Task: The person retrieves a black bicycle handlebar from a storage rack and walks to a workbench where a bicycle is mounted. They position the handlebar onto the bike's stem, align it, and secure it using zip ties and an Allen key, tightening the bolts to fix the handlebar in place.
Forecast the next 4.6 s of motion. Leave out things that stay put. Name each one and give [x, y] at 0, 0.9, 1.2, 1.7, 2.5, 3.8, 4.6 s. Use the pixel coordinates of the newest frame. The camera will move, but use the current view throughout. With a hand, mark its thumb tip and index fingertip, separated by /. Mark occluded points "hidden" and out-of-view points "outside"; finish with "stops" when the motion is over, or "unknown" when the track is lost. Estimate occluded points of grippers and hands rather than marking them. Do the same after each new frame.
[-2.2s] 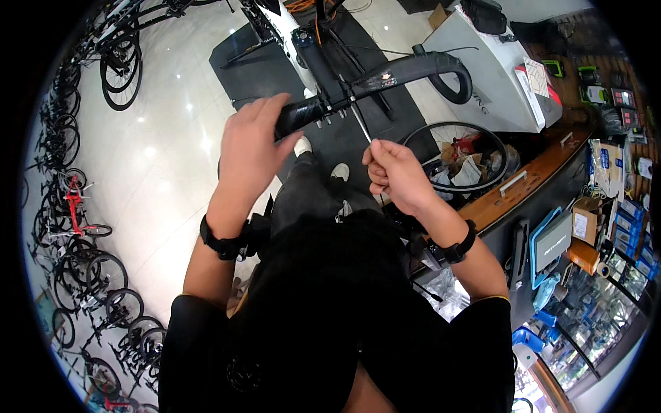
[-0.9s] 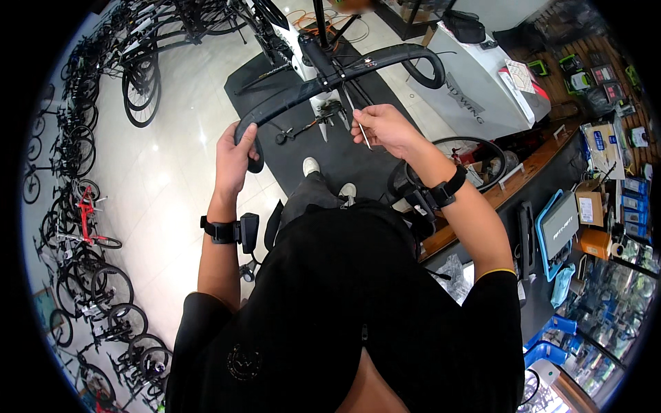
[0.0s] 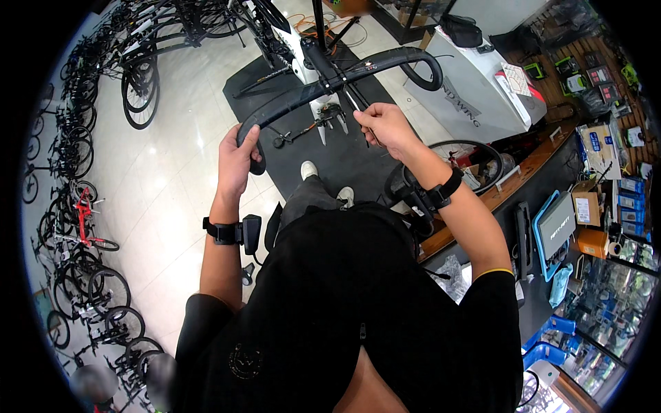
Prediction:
black drop handlebar: [335, 82] [338, 89] [338, 98] [342, 102] [343, 105] [339, 98] [335, 90]
silver Allen key: [354, 106] [358, 107] [360, 119] [362, 123] [361, 124] [356, 114] [354, 110]
left hand: [257, 126]/[259, 128] [251, 141]/[258, 143] [257, 152]/[259, 153] [255, 147]/[258, 160] [253, 151]/[262, 163] [254, 145]/[259, 155] [253, 137]/[256, 143]
right hand: [356, 110]/[360, 123] [367, 117]/[362, 129] [366, 130]/[351, 133] [367, 132]/[354, 139] [366, 132]/[354, 141] [367, 123]/[364, 143] [360, 123]/[365, 130]

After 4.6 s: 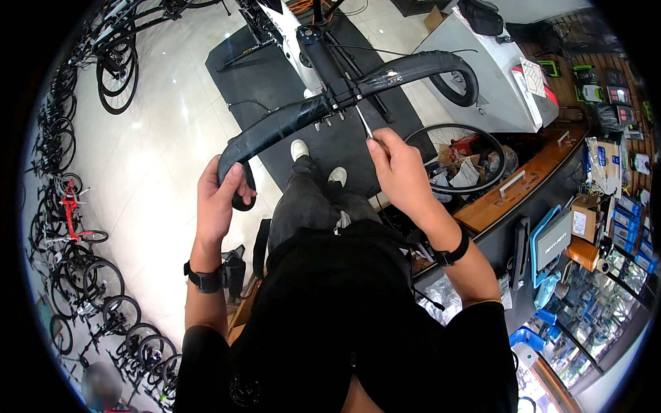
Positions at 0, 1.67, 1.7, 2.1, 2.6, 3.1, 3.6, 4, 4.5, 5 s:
silver Allen key: [365, 123] [361, 131] [360, 131] [359, 131] [361, 133] [361, 134] [363, 130] [370, 127] [496, 76] [465, 66]
left hand: [239, 162]/[244, 165] [228, 167]/[235, 167] [228, 167]/[235, 168] [232, 166]/[235, 166] [234, 169]/[234, 165] [234, 169]/[234, 161] [229, 158]/[236, 155] [233, 159]/[242, 157] [234, 157]/[239, 162] [231, 181]/[238, 174]
right hand: [372, 141]/[377, 147] [370, 144]/[368, 168] [369, 144]/[368, 168] [365, 149]/[365, 174] [364, 149]/[364, 172] [364, 148]/[365, 173] [365, 149]/[369, 170] [376, 151]/[377, 159] [481, 84]/[479, 84] [459, 78]/[456, 90]

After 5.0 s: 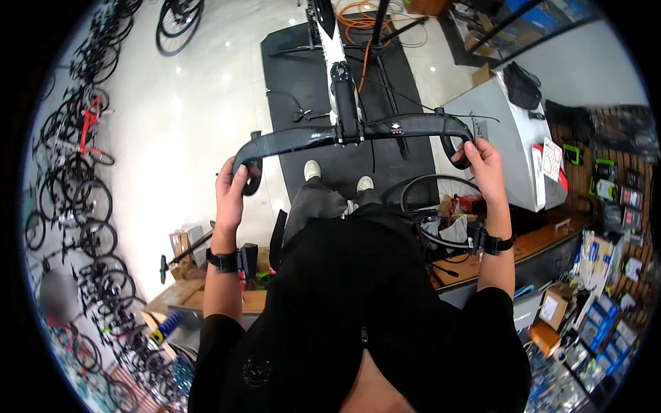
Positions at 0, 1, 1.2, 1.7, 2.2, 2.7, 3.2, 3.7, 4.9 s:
black drop handlebar: [350, 132] [347, 117] [347, 112] [348, 117] [361, 132] [361, 145] [355, 148] [354, 147] [357, 143]
silver Allen key: [475, 132] [470, 108] [466, 104] [465, 95] [481, 108] [486, 115] [484, 119] [480, 116] [475, 111]
left hand: [243, 165]/[251, 161] [264, 160]/[243, 149] [297, 157]/[267, 133] [331, 133]/[322, 113] [319, 165]/[330, 144] [322, 173]/[337, 152] [341, 161]/[333, 127] [345, 158]/[338, 126] [350, 156]/[339, 127]
right hand: [466, 141]/[460, 151] [461, 115]/[455, 125] [459, 108]/[454, 119] [457, 100]/[454, 119] [473, 115]/[466, 127] [476, 124]/[470, 132] [475, 127]/[464, 132] [471, 127]/[465, 140] [465, 120]/[459, 134]

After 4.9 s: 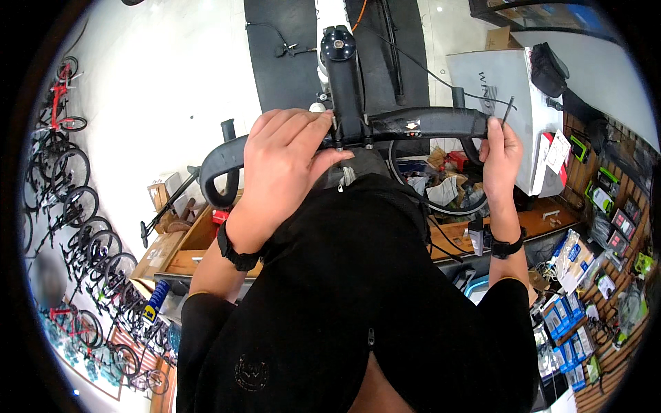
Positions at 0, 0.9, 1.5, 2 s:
black drop handlebar: [351, 130] [351, 122] [349, 112] [350, 104]
silver Allen key: [507, 112] [503, 114] [499, 103] [499, 96]
left hand: [341, 155]/[330, 117] [341, 147]/[329, 113] [209, 155]/[219, 143] [207, 147]/[221, 133]
right hand: [492, 119]/[480, 130] [486, 120]/[478, 130] [488, 114]/[474, 124] [492, 104]/[473, 115]

